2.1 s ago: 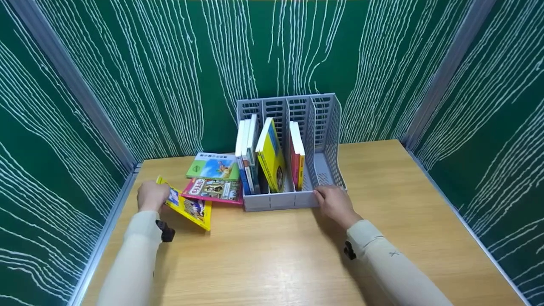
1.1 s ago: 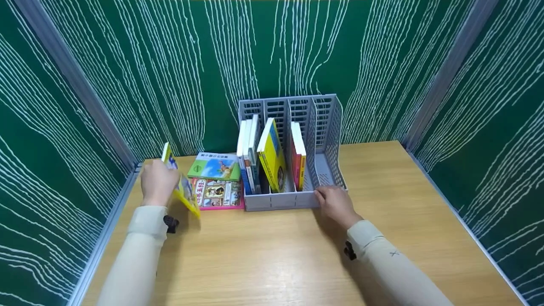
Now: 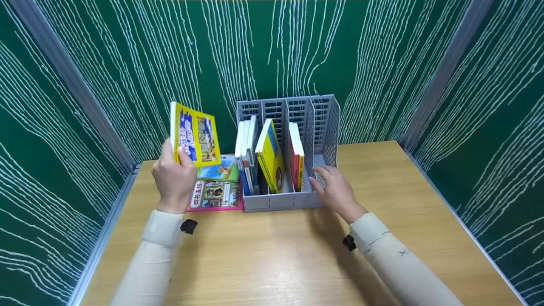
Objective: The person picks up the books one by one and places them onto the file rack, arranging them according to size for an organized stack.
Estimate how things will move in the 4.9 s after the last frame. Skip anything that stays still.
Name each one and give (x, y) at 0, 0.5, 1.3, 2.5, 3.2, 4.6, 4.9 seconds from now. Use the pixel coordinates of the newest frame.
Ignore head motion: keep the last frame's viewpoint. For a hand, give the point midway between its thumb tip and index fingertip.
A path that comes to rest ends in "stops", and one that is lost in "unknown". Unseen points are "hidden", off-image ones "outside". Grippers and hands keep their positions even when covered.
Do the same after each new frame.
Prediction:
yellow picture book: (196, 136) (205, 133) (256, 145) (302, 162) (309, 138) (323, 145) (322, 149)
left hand: (194, 140) (196, 138) (239, 148) (285, 165) (280, 166) (272, 192) (272, 195)
right hand: (322, 172) (317, 165) (304, 167) (308, 168) (332, 148) (332, 155) (330, 160)

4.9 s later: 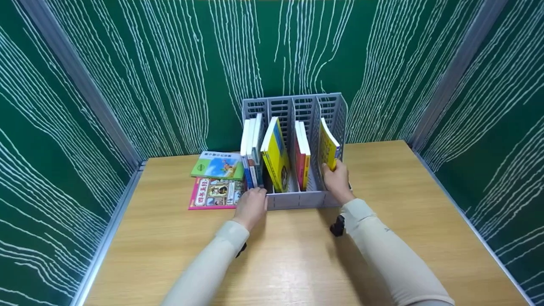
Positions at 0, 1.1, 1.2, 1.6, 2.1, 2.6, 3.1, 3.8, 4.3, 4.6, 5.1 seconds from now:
yellow picture book: (329, 148) (327, 157) (328, 157) (335, 161) (340, 161) stops
left hand: (277, 194) (277, 193) (274, 191) (250, 185) (225, 189) (213, 196) (214, 201) (214, 203) (206, 200) (205, 198) (199, 194)
right hand: (337, 159) (334, 170) (334, 169) (344, 169) (350, 163) (325, 180) (315, 190) stops

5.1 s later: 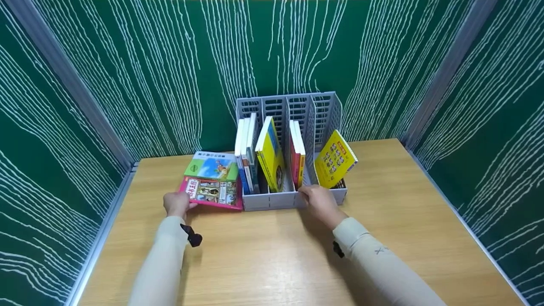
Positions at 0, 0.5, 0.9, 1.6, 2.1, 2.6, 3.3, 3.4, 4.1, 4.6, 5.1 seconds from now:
pink picture book: (211, 192) (207, 194) (206, 188) (203, 174) (199, 157) (197, 141) (209, 124) (214, 123) (257, 128) (284, 141) (297, 154)
left hand: (193, 195) (189, 189) (194, 179) (199, 167) (193, 157) (191, 152) (195, 142) (198, 141) (234, 141) (261, 152) (275, 162)
right hand: (313, 193) (311, 192) (311, 192) (311, 192) (311, 192) (311, 192) (315, 176) (317, 171) (316, 152) (298, 163) (303, 161)

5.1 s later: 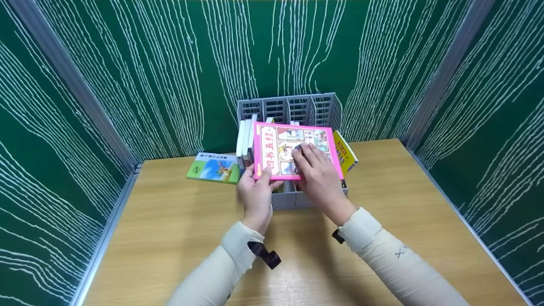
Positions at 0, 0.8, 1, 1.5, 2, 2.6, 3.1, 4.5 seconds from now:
pink picture book: (297, 152) (304, 138) (317, 132) (330, 131) (326, 140) (323, 139) (323, 151) (325, 154)
left hand: (276, 162) (282, 160) (283, 166) (285, 180) (281, 190) (275, 196) (274, 196) (262, 189)
right hand: (304, 160) (330, 149) (337, 143) (342, 143) (338, 151) (332, 149) (332, 157) (332, 152)

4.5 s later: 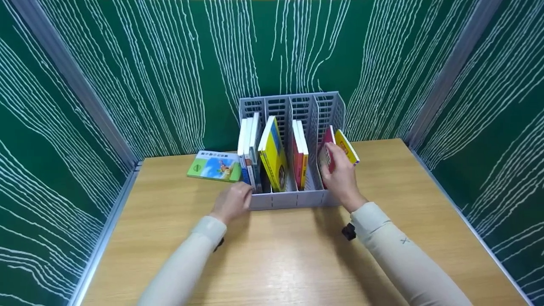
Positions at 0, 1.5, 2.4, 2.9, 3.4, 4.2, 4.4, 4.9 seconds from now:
pink picture book: (327, 154) (338, 159) stops
green and white book: (215, 166) (215, 166) (215, 166) (215, 164) (214, 172) (211, 195) (212, 199) (214, 202)
left hand: (263, 189) (247, 184) (250, 187) (247, 186) (241, 191) (238, 216) (240, 222) (211, 196)
right hand: (335, 152) (309, 191) stops

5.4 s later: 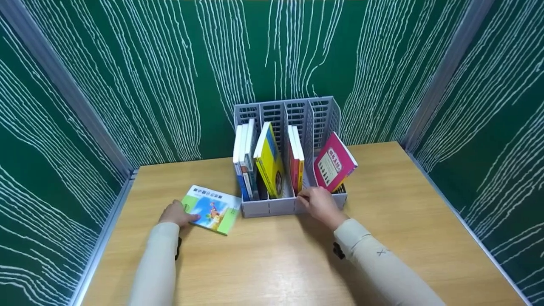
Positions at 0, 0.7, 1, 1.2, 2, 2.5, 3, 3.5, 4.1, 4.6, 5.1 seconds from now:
green and white book: (210, 209) (210, 214) (210, 211) (208, 210) (211, 202) (212, 197) (209, 187) (202, 176) (196, 148) (194, 131) (229, 139)
left hand: (201, 210) (198, 215) (197, 211) (197, 209) (202, 191) (205, 182) (204, 174) (196, 163) (190, 141) (186, 136) (216, 145)
right hand: (308, 196) (307, 196) (308, 196) (308, 196) (307, 195) (307, 195) (306, 196) (309, 192) (311, 178) (307, 172) (296, 170)

